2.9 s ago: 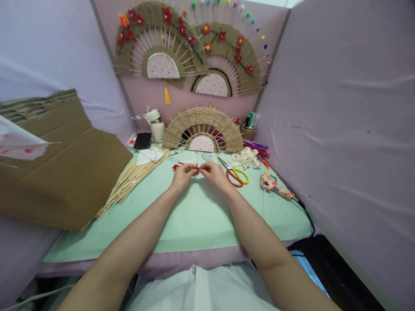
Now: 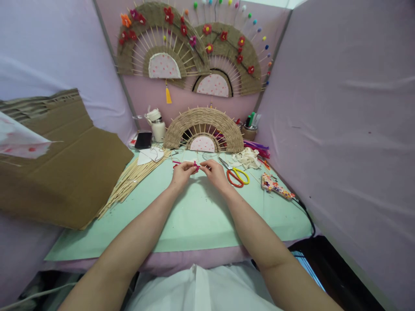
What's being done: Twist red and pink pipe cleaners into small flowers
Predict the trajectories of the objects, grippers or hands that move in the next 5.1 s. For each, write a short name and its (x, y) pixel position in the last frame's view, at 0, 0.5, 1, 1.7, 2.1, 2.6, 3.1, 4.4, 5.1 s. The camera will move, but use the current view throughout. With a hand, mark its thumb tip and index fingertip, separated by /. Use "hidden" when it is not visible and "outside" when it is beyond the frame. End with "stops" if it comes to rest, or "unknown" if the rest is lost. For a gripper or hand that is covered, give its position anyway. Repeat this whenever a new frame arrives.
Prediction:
left hand: (199, 166)/(196, 166) (200, 169)/(198, 168) (202, 172)/(203, 170) (200, 169)/(198, 167) (201, 170)/(201, 169) (199, 168)/(197, 168) (200, 173)/(199, 171) (187, 161)/(196, 160) (196, 167)/(197, 164)
right hand: (201, 166)/(199, 167) (202, 169)/(200, 171) (204, 170)/(206, 172) (200, 168)/(200, 170) (204, 169)/(204, 172) (204, 165)/(203, 170) (203, 170)/(202, 173) (204, 162)/(204, 167) (206, 163)/(207, 168)

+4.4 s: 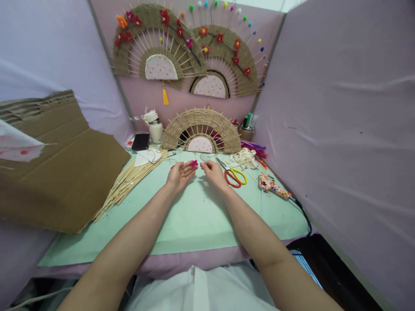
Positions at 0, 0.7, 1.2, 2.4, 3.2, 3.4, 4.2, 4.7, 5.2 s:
pink pipe cleaner flower: (194, 163) (201, 167) (199, 173) (196, 166) (196, 167) (198, 169) (196, 165) (199, 171) (188, 162)
left hand: (185, 163)/(193, 162) (193, 168)/(195, 165) (199, 175)/(202, 175) (198, 168)/(199, 171) (197, 168)/(199, 168) (198, 171)/(201, 172) (196, 167)/(198, 169) (198, 172)/(199, 175) (189, 164)/(189, 163)

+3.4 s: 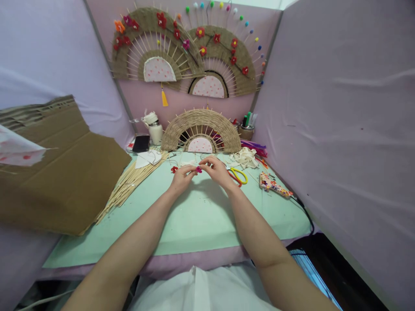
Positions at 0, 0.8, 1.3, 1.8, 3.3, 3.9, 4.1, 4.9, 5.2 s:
pink pipe cleaner flower: (198, 170) (195, 166) (199, 171) (187, 163) (189, 163) (192, 166) (194, 169) stops
left hand: (197, 171)/(200, 172) (196, 168)/(197, 170) (197, 173)/(199, 176) (188, 164)/(189, 164) (190, 166)/(191, 164) (192, 167)/(193, 166) (194, 169)/(196, 168) (195, 173)/(198, 173) (195, 173)/(198, 173)

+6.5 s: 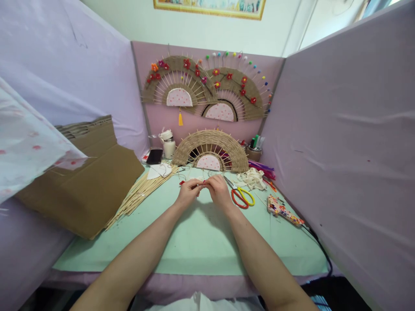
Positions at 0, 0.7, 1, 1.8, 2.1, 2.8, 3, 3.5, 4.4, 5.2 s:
left hand: (205, 186)/(206, 186) (200, 181)/(200, 179) (201, 181)/(201, 178) (203, 185)/(203, 184) (201, 185)/(202, 182) (208, 189)/(208, 188) (207, 186)/(206, 186) stops

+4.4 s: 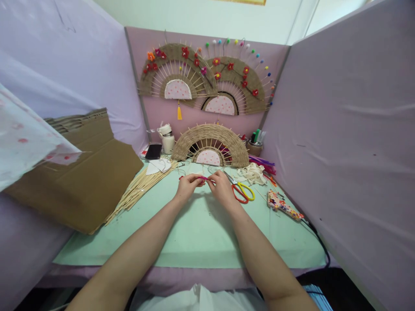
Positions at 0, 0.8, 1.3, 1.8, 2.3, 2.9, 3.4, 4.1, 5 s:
pink pipe cleaner flower: (204, 179) (204, 180) (205, 181) (203, 182) (203, 181) (206, 184) (203, 184) (201, 179) (203, 188)
left hand: (204, 178)/(204, 178) (205, 179)/(204, 179) (206, 180)/(204, 181) (205, 181)/(203, 181) (204, 180)/(202, 180) (206, 182)/(207, 183) (205, 182)/(204, 185) (201, 179)/(202, 179) (205, 186)/(206, 190)
right hand: (208, 179)/(206, 181) (208, 178)/(208, 179) (207, 179)/(208, 180) (206, 180)/(207, 181) (205, 180)/(206, 180) (206, 180)/(207, 186) (205, 183)/(206, 188) (206, 177)/(206, 184) (204, 189)/(207, 193)

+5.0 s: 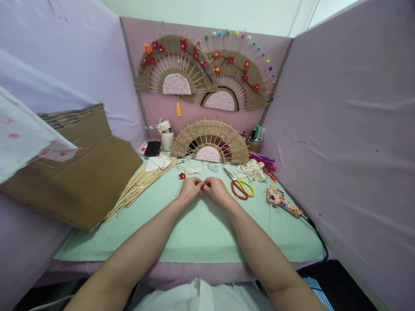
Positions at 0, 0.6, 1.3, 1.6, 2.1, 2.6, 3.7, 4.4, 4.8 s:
pink pipe cleaner flower: (202, 185) (203, 180) (200, 178) (202, 178) (203, 181) (202, 180) (198, 174) (201, 177) (202, 177)
left hand: (205, 182)/(205, 186) (203, 178)/(204, 180) (200, 174)/(202, 177) (203, 176)/(203, 178) (203, 179)/(204, 180) (203, 179)/(203, 180) (198, 173)/(196, 172) (200, 176)/(202, 176) (202, 177)/(202, 177)
right hand: (204, 185)/(207, 190) (205, 179)/(205, 183) (208, 174)/(205, 179) (204, 179)/(204, 182) (206, 179)/(205, 184) (206, 179)/(205, 181) (203, 177)/(204, 180) (204, 178)/(207, 181) (208, 176)/(207, 174)

